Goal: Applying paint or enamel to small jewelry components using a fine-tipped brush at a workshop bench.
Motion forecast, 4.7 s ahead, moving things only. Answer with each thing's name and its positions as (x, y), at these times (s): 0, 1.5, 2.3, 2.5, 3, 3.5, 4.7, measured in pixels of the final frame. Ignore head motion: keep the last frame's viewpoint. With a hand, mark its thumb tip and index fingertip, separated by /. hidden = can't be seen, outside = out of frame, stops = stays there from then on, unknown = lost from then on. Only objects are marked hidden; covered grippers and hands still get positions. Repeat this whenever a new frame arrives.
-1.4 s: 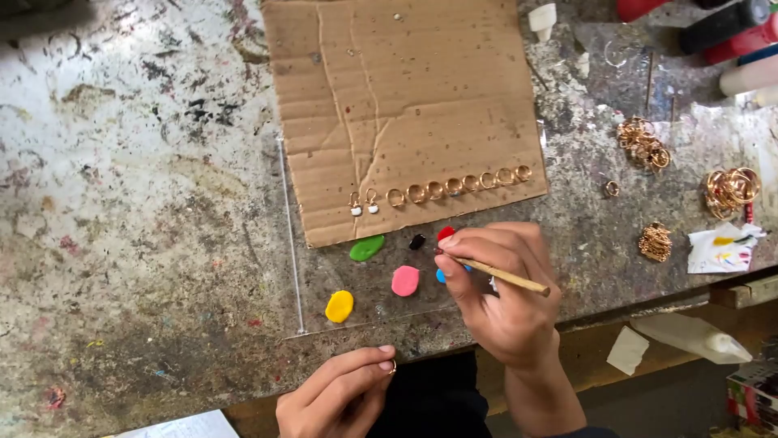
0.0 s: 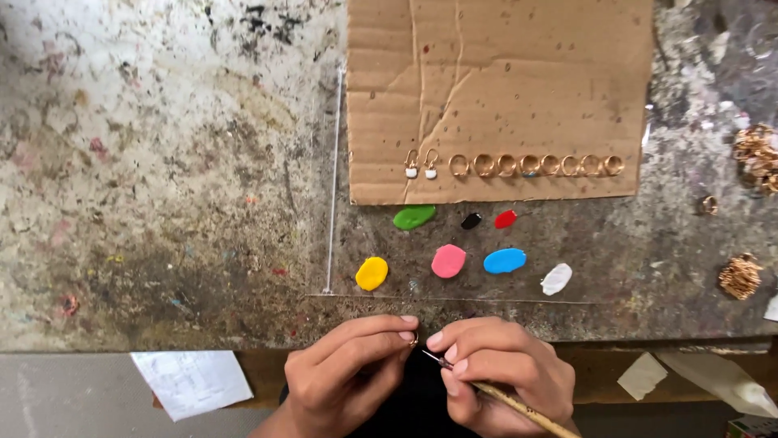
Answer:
wooden-handled fine brush: (501, 395) (469, 381) (468, 379) stops
right hand: (448, 370)/(458, 367) (430, 359)/(442, 359) stops

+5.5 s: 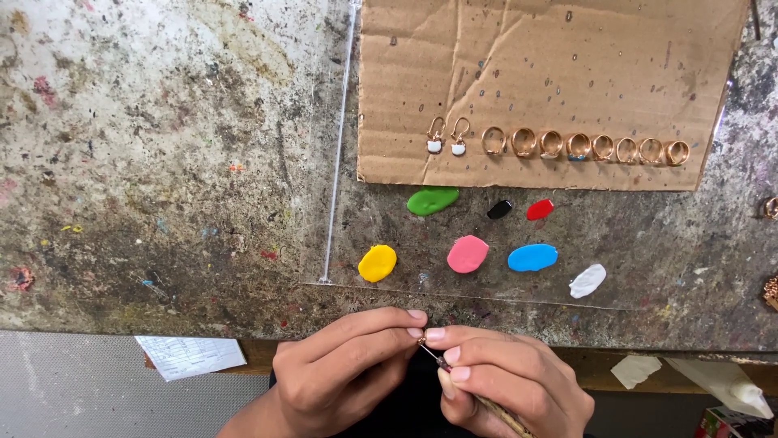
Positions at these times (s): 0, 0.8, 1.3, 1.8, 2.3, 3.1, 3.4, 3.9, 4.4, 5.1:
wooden-handled fine brush: (481, 399) (481, 397) (480, 396) (479, 396) (479, 396) (478, 394) (478, 395) (477, 394) (478, 396) (513, 433)
right hand: (445, 375)/(458, 373) (446, 372)/(461, 373) (447, 373)/(462, 374) (447, 371)/(460, 375) (449, 369)/(459, 374) (446, 374)/(460, 375) (447, 370)/(459, 375) (446, 373)/(460, 376) (447, 371)/(458, 374) (461, 394)/(464, 382)

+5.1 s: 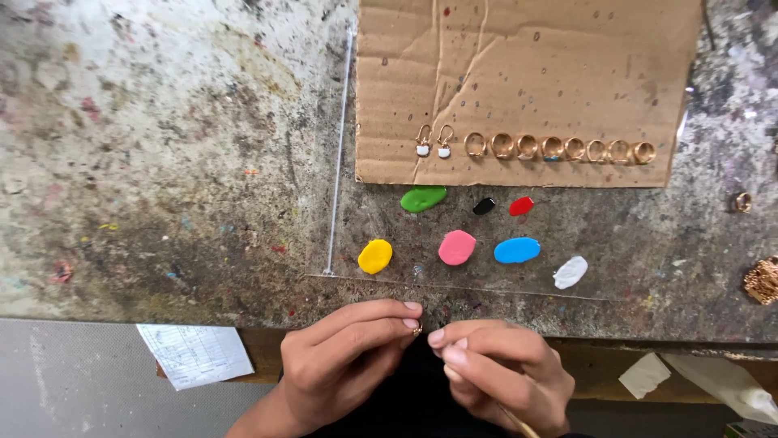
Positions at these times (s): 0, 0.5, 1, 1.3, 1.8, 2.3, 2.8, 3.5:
wooden-handled fine brush: (496, 402) (484, 396) (500, 422) (502, 424) (502, 423) outside outside outside
small gold ring: (417, 328) (426, 361) (442, 392) (445, 397) (447, 394) (450, 410) outside outside
left hand: (404, 339)/(413, 328) (418, 371)/(423, 362) (430, 400)/(427, 390) (436, 403)/(433, 394) (442, 401)/(436, 390) (431, 404)/(430, 397) outside/(441, 435) (594, 39)/(565, 111)
right hand: (450, 369)/(452, 358) (439, 351)/(449, 352) (446, 383)/(460, 380) (454, 389)/(461, 384) (454, 387)/(465, 386) (471, 417)/(475, 416) outside (529, 424)/(543, 430)

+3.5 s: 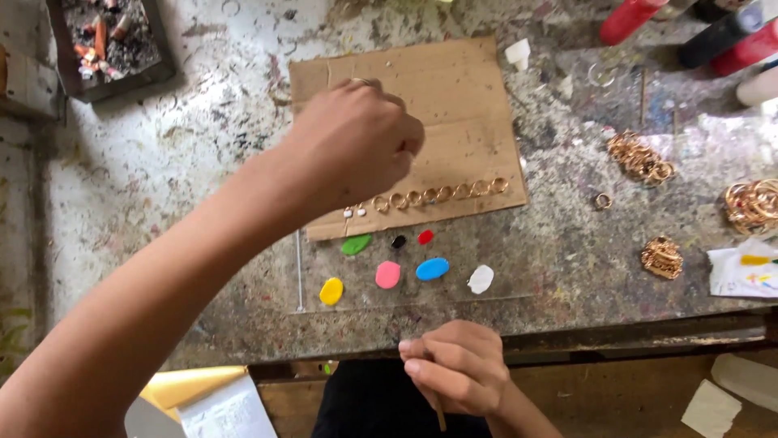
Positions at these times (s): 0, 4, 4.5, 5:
wooden-handled fine brush: (434, 395) (733, 296) outside (776, 299)
small gold ring: (361, 83) (498, 164) stops
gold chain bracelet with bar plate: hidden (704, 261) (748, 262) (742, 261)
right hand: (410, 366)/(413, 364) (715, 268)/(728, 258) (769, 274)/outside (760, 268)/outside

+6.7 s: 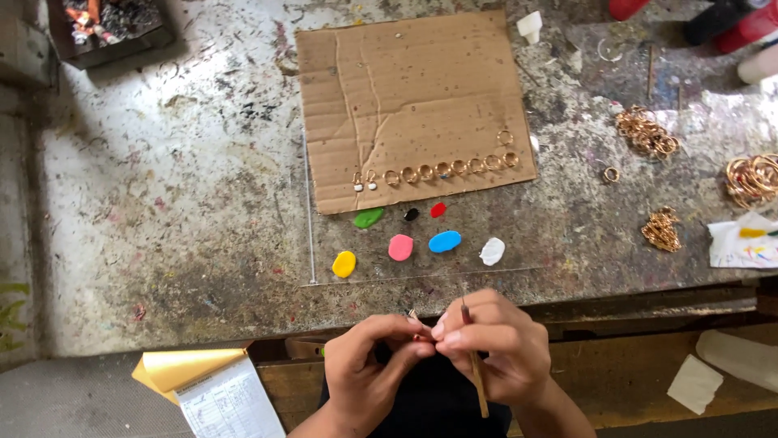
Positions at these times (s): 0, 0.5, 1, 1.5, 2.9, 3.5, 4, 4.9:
wooden-handled fine brush: (474, 355) (465, 349) (482, 373) (559, 274) (458, 323) (452, 322) (447, 322) (444, 323)
gold chain bracelet with bar plate: (418, 327) (424, 324) (433, 357) (413, 344) (392, 309) (390, 307) stops
left hand: (429, 346)/(417, 329) (420, 337)/(422, 324) (422, 367)/(422, 361) (407, 345)/(404, 352) (380, 318)/(382, 311) (380, 311)/(384, 311) stops
right hand: (443, 341)/(449, 340) (449, 342)/(453, 339) (469, 370)/(467, 366) (520, 259)/(527, 257) (413, 310)/(420, 313) (410, 311)/(419, 313) (408, 311)/(414, 311) (406, 315)/(414, 313)

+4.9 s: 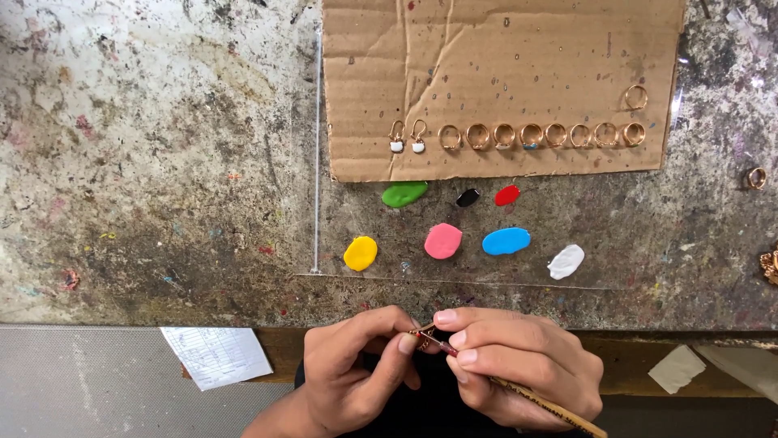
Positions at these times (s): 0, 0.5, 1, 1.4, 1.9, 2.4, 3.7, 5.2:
wooden-handled fine brush: (515, 387) (511, 389) (506, 387) (503, 385) (501, 385) (505, 386) (503, 385) outside
right hand: (457, 360)/(468, 357) (452, 360)/(463, 357) (449, 358)/(460, 355) (447, 357)/(459, 353) (446, 357)/(462, 354) (448, 359)/(464, 355) (450, 360)/(465, 359) outside

